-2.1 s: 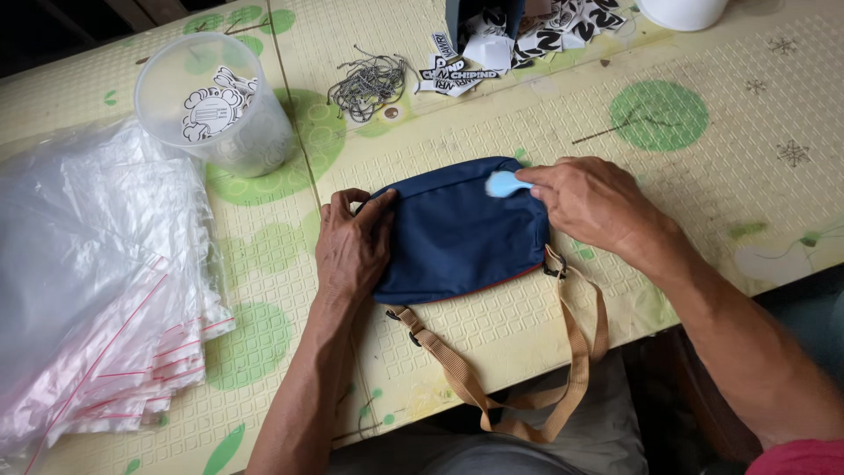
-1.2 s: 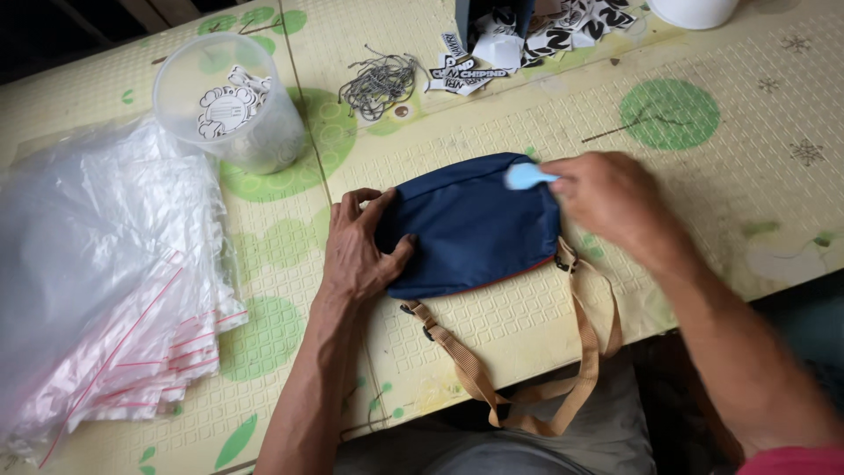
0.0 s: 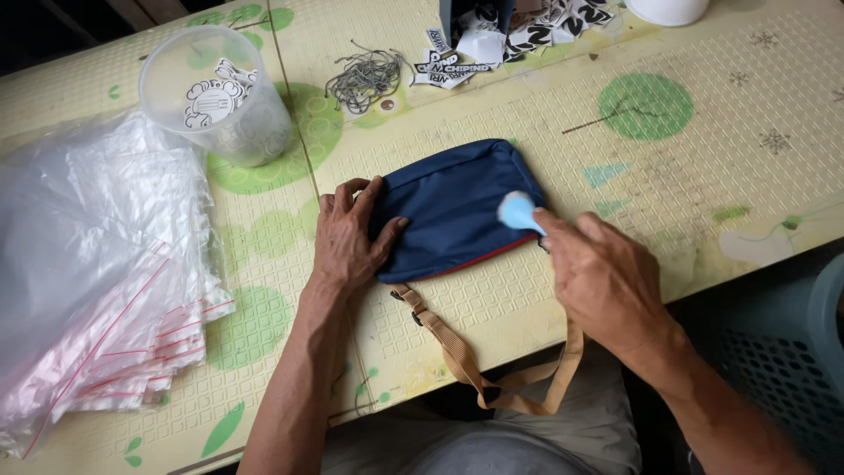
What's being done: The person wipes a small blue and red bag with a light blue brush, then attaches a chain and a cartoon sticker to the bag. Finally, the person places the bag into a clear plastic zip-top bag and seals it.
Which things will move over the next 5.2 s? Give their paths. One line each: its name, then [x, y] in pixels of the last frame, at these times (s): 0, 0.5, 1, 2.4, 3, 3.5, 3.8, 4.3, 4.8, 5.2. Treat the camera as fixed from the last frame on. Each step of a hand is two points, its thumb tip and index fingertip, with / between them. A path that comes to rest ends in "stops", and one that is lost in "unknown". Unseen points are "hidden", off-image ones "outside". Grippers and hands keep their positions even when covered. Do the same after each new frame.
small blue and red bag with tan strap: [455, 211] [455, 213] [449, 207] [448, 211] [446, 219] [530, 162] [449, 207] [429, 227] stops
light blue brush: [537, 224] [563, 240] [482, 288] [539, 175] [586, 183] [591, 187] [566, 185] [386, 255] [498, 157] [505, 186]
left hand: [404, 221]/[379, 178] [402, 226]/[384, 185] [426, 238]/[409, 262] [444, 274]/[429, 257] [564, 206]/[531, 194] [566, 159]/[569, 129] [351, 216]/[348, 211] [350, 267]/[342, 254] [392, 278]/[354, 242] [399, 282]/[351, 241]
right hand: [553, 247]/[530, 222] [578, 264]/[564, 230] [498, 309]/[484, 278] [549, 189]/[535, 167] [588, 190]/[575, 201] [583, 202]/[565, 223] [538, 204]/[555, 222] [386, 257]/[392, 258] [502, 163]/[503, 170] [523, 191]/[497, 184]

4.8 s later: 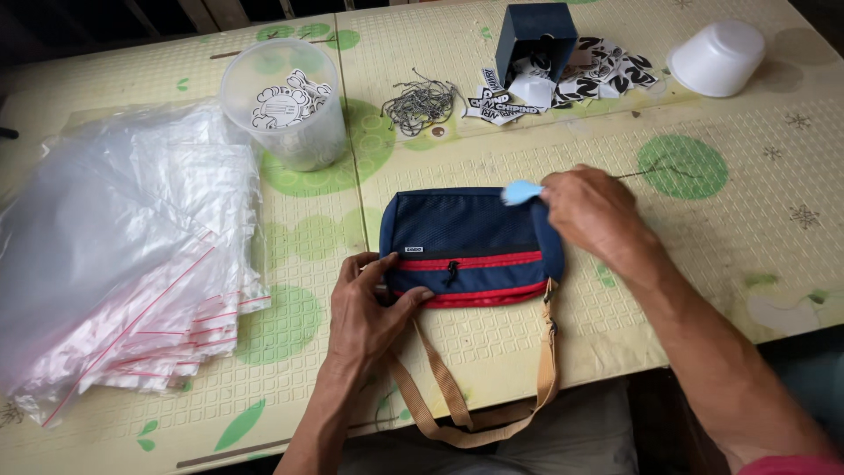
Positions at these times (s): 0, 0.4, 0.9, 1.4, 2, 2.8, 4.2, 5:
light blue brush: [541, 193] [551, 220] [491, 276] [450, 210] [534, 257] [568, 279] [513, 298] [579, 289]
left hand: [430, 294]/[396, 254] [437, 298]/[393, 253] [438, 303]/[394, 249] [436, 301]/[391, 250] [435, 298]/[385, 252] [437, 309]/[389, 256] [423, 270]/[402, 291] [423, 271]/[413, 282]
right hand: [544, 198]/[543, 205] [569, 227]/[543, 217] [498, 269]/[478, 272] [456, 219]/[445, 212] [543, 264]/[526, 266] [581, 281]/[556, 269] [527, 316]/[507, 279] [594, 302]/[577, 275]

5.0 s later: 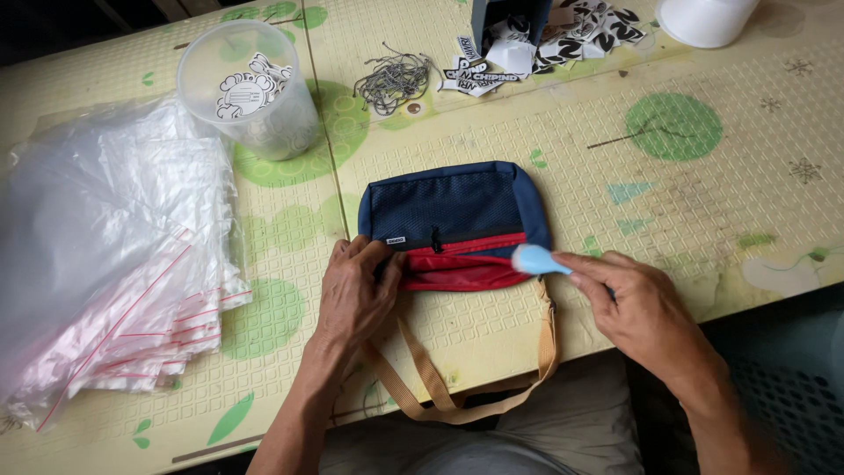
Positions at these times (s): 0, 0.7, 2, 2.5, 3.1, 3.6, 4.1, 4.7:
light blue brush: [559, 268] [423, 285] [398, 295] [398, 324] [455, 251] [454, 249] [407, 266] [408, 286]
left hand: [400, 257]/[391, 269] [381, 300]/[368, 245] [382, 314]/[374, 279] [366, 316]/[361, 283] [383, 292]/[358, 277] [382, 276]/[377, 282] [406, 284]/[369, 269] [400, 296]/[370, 273]
right hand: [574, 281]/[556, 253] [437, 290]/[415, 274] [413, 303]/[388, 294] [402, 325]/[376, 319] [465, 263]/[445, 242] [462, 257]/[444, 238] [418, 271]/[393, 256] [415, 291]/[393, 277]

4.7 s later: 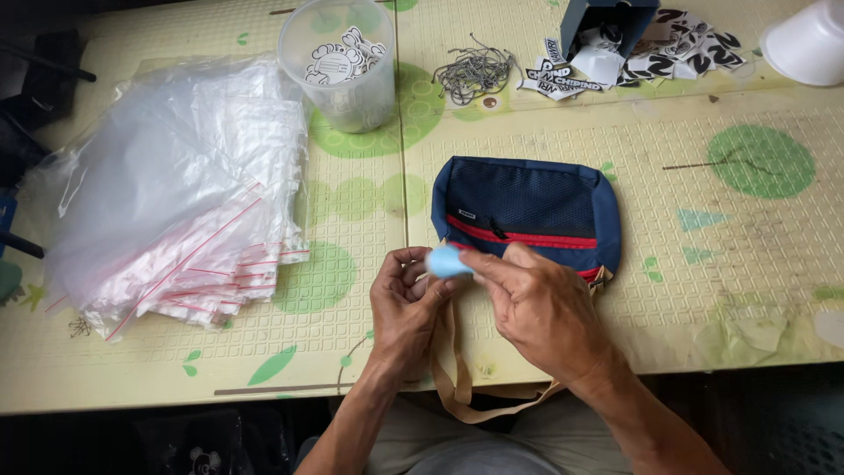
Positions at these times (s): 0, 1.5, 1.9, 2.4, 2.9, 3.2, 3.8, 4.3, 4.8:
light blue brush: [472, 269] [642, 291] [663, 284] [637, 293] [614, 335] [587, 370] [682, 349] [664, 299] [643, 257]
left hand: [457, 280]/[429, 253] [592, 291]/[594, 277] [594, 288]/[594, 273] [580, 280]/[592, 266] [554, 295]/[583, 265] [555, 293]/[581, 272] [571, 303]/[603, 292] [631, 248]/[625, 241] [602, 221]/[617, 229]
right hand: [479, 276]/[458, 259] [661, 293]/[637, 271] [675, 293]/[656, 269] [647, 311]/[636, 278] [625, 348]/[604, 322] [590, 380]/[567, 353] [692, 361]/[673, 337] [673, 312]/[665, 284] [648, 268]/[635, 243]

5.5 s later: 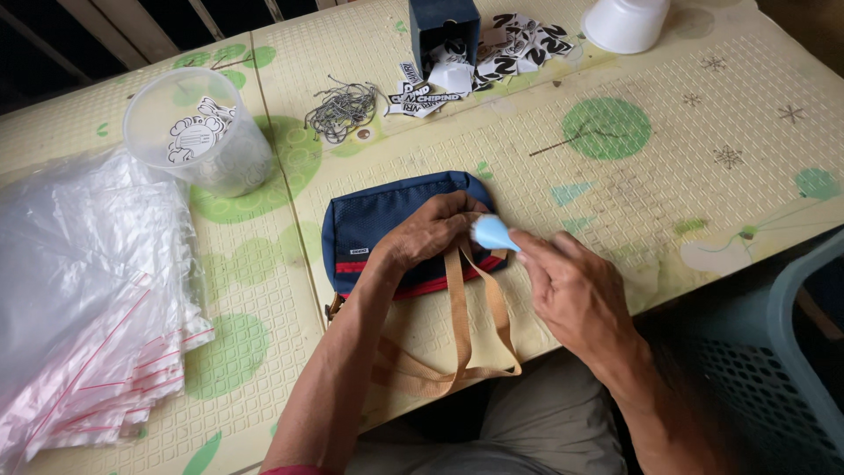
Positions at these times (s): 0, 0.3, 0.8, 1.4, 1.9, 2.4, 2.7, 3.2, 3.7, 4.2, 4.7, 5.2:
light blue brush: [514, 244] [524, 268] [572, 283] [525, 262] [544, 271] [467, 282] [406, 314] [585, 220] [582, 226] stops
left hand: [476, 222]/[488, 220] [482, 215]/[491, 219] [482, 217]/[484, 220] [434, 295]/[432, 291] [425, 248]/[419, 251] [421, 242]/[417, 247] [418, 241]/[413, 247] [421, 253]/[417, 250] [377, 287]/[366, 294] [365, 263]/[343, 290] [372, 286]/[370, 287] [440, 277]/[432, 271]
right hand: [525, 260]/[504, 237] [529, 268]/[508, 257] [583, 292]/[569, 274] [515, 293]/[522, 254] [553, 289]/[544, 252] [477, 298]/[464, 268] [414, 325]/[399, 302] [591, 235]/[585, 207] [400, 312]/[399, 310] [366, 311]/[364, 305] [412, 308]/[418, 305] [489, 294]/[506, 280]

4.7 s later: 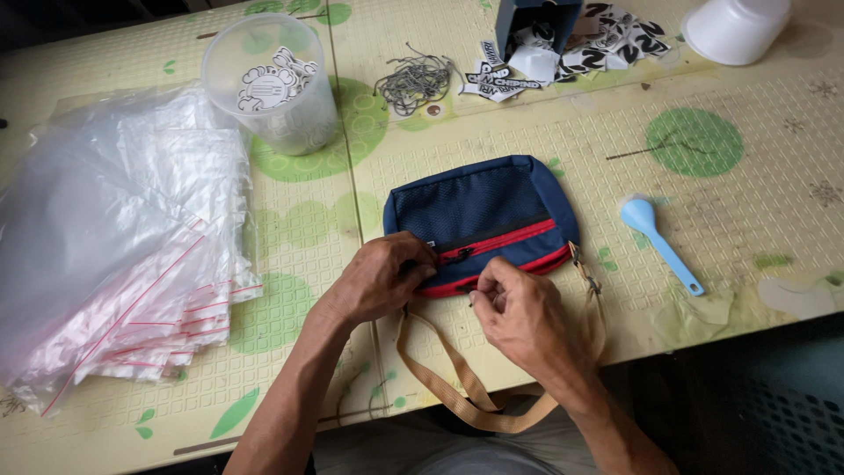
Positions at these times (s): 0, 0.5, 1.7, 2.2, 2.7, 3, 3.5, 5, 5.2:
small blue and red bag with tan strap: [481, 226] [483, 220] [469, 220] [465, 218] [465, 216] [463, 217] [469, 215] [468, 218] [475, 222]
left hand: [435, 270]/[431, 270] [503, 272]/[495, 264] [492, 257]/[494, 256] [493, 255]/[499, 242] [495, 243]/[498, 235] [495, 268]/[499, 246] [514, 250]/[518, 236] [506, 249]/[511, 232] [476, 312]/[490, 312]
right hand: [474, 299]/[481, 297] [558, 299]/[577, 287] [533, 239]/[556, 198] [529, 226]/[543, 207] [517, 241]/[543, 205] [528, 232]/[544, 203] [534, 250]/[547, 209] [528, 235]/[540, 211] [551, 239]/[559, 206]

